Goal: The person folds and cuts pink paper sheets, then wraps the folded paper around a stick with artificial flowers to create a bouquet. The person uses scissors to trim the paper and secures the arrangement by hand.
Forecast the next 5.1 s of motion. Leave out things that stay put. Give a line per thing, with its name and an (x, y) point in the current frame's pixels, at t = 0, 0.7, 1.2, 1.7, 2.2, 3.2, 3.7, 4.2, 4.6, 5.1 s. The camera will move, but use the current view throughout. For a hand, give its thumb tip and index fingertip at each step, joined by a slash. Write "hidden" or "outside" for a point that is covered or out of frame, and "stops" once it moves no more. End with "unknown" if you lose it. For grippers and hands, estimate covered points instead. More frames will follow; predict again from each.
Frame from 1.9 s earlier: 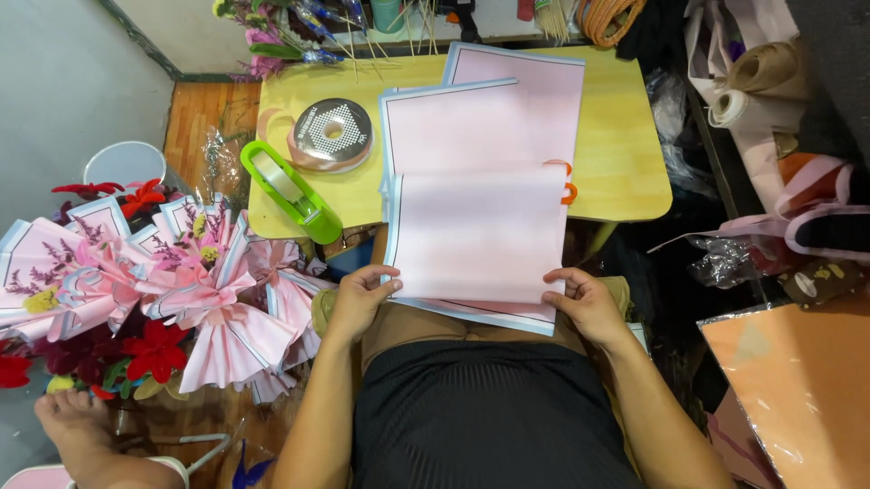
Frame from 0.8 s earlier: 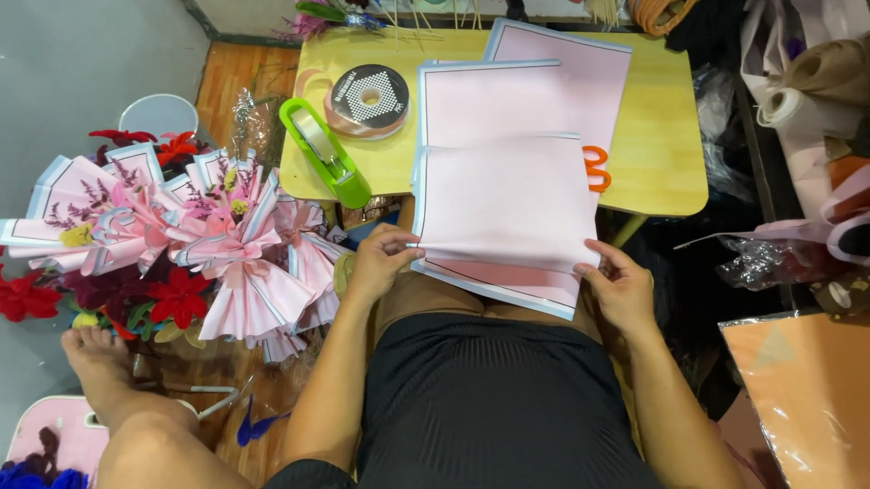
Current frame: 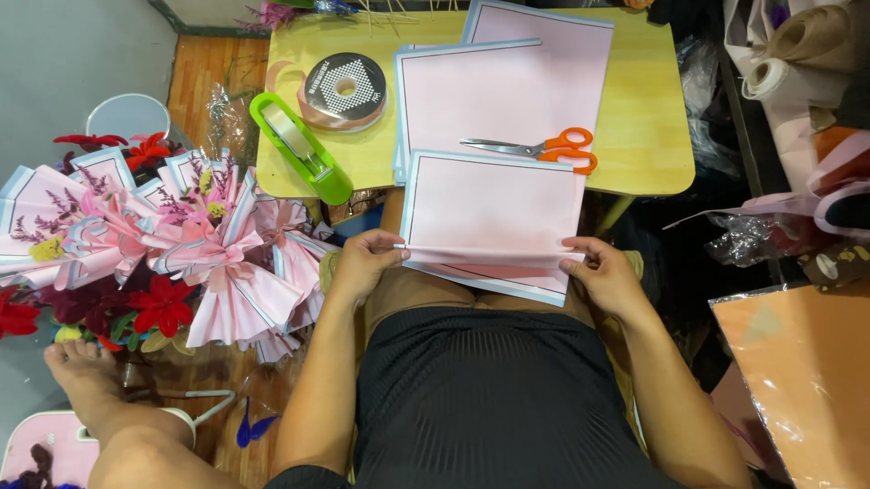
pink wrapping paper sheet with blue border: (489, 217) (485, 221) (482, 227) (487, 230) (487, 233) (491, 269) (492, 265) (493, 267) (489, 281) (488, 290)
left hand: (410, 254)/(403, 240) (412, 262)/(404, 247) (407, 262)/(401, 248) (405, 260)/(397, 245) (398, 259)/(393, 236) (411, 289)/(405, 275) (407, 289)/(400, 275) (405, 284)/(400, 249) (404, 288)/(409, 278) (405, 297)/(402, 283)
right hand: (564, 264)/(569, 245) (562, 269)/(567, 262) (563, 268)/(567, 264) (563, 268)/(567, 260) (569, 270)/(583, 238) (567, 295)/(571, 289) (571, 292)/(574, 281) (574, 291)/(581, 261) (573, 294)/(572, 279) (571, 300)/(571, 291)

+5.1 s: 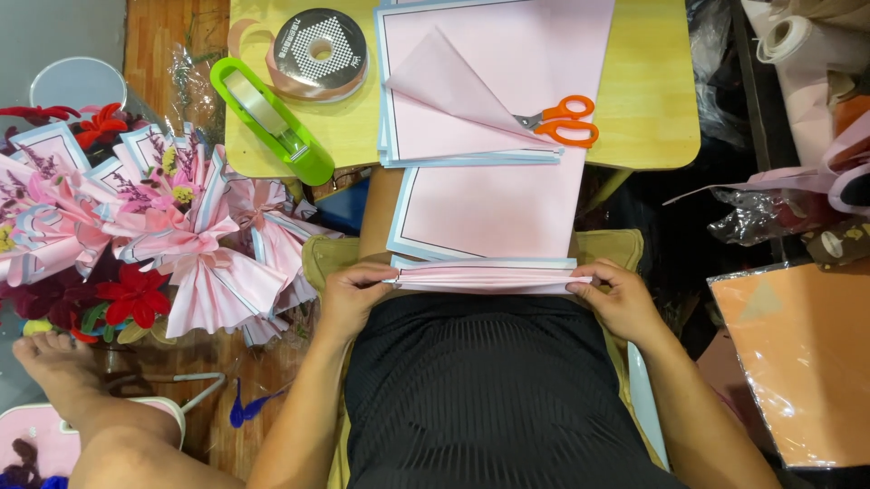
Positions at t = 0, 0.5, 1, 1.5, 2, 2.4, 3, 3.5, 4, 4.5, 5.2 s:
pink wrapping paper sheet with blue border: (484, 277) (477, 277) (460, 277) (481, 239) (456, 229) (481, 244) (511, 258) (496, 237) (489, 249) (501, 238) (511, 228)
left hand: (396, 286)/(393, 271) (389, 278)/(381, 272) (376, 270)/(367, 268) (427, 292)/(392, 235) (442, 241)/(433, 220) (476, 264)/(471, 243) (472, 238)/(494, 204) (487, 234)/(490, 210) (489, 241)/(477, 234) (491, 235)/(481, 215) (487, 240)/(481, 216)
right hand: (570, 285)/(570, 276) (551, 288)/(549, 265) (469, 296)/(464, 256) (493, 249)/(490, 245) (448, 339)/(453, 312) (470, 259)/(465, 230) (507, 270)/(519, 208) (499, 259)/(512, 247) (491, 260)/(485, 254) (498, 250)/(504, 254) (487, 239)/(494, 230)

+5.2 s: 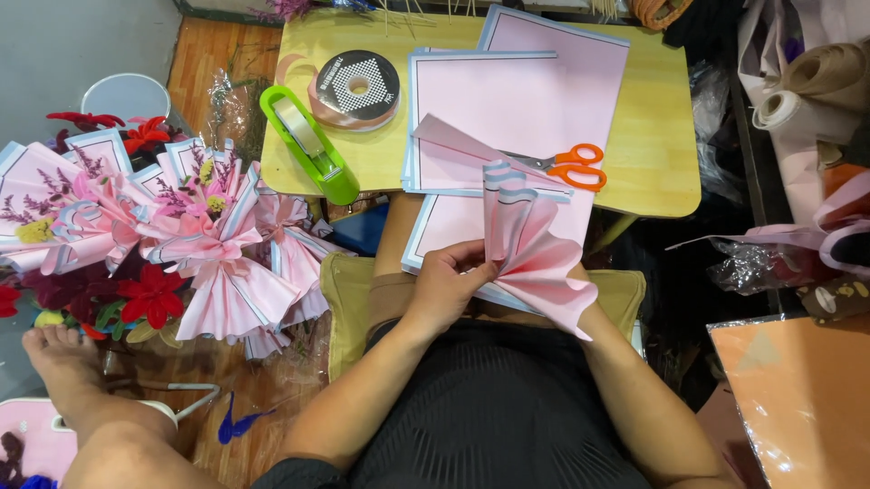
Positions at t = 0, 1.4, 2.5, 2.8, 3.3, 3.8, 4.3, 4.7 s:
pink wrapping paper sheet with blue border: (523, 255) (487, 226) (500, 121) (594, 75) (560, 123) (558, 125) (595, 83) (575, 127)
pink artificial lily bunch on a stick: hidden hidden outside outside outside outside outside (517, 13)
left hand: (500, 264)/(496, 242) (499, 256)/(483, 234) (535, 152)/(515, 146) (512, 33)/(500, 41) outside outside (545, 42)/(526, 29) (537, 142)/(508, 112)
right hand: (500, 264)/(507, 257) (510, 264)/(522, 257) (531, 162)/(533, 155) (587, 127)/(595, 121) (551, 161)/(560, 158) (550, 161)/(559, 158) (578, 125)/(588, 125) (561, 167)/(573, 162)

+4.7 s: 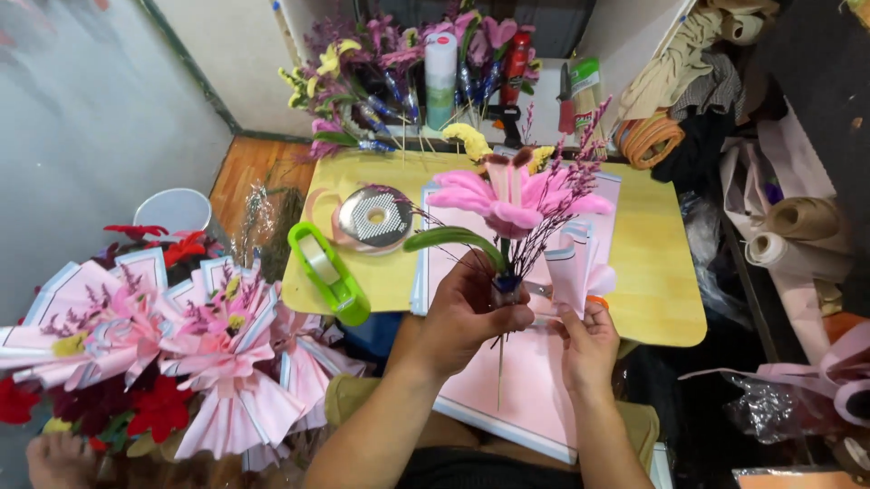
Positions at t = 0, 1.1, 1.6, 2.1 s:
pink wrapping paper sheet with blue border: (574, 269) (571, 310) (530, 280) (478, 303)
pink artificial lily bunch on a stick: (508, 224) (421, 304) (459, 272) (474, 242)
left hand: (532, 315)/(506, 283) (472, 327)/(466, 323) (506, 346)/(501, 324) (537, 349)/(524, 324)
right hand: (563, 305)/(574, 301) (554, 355)/(566, 349) (532, 326)/(546, 326) (510, 349)/(512, 357)

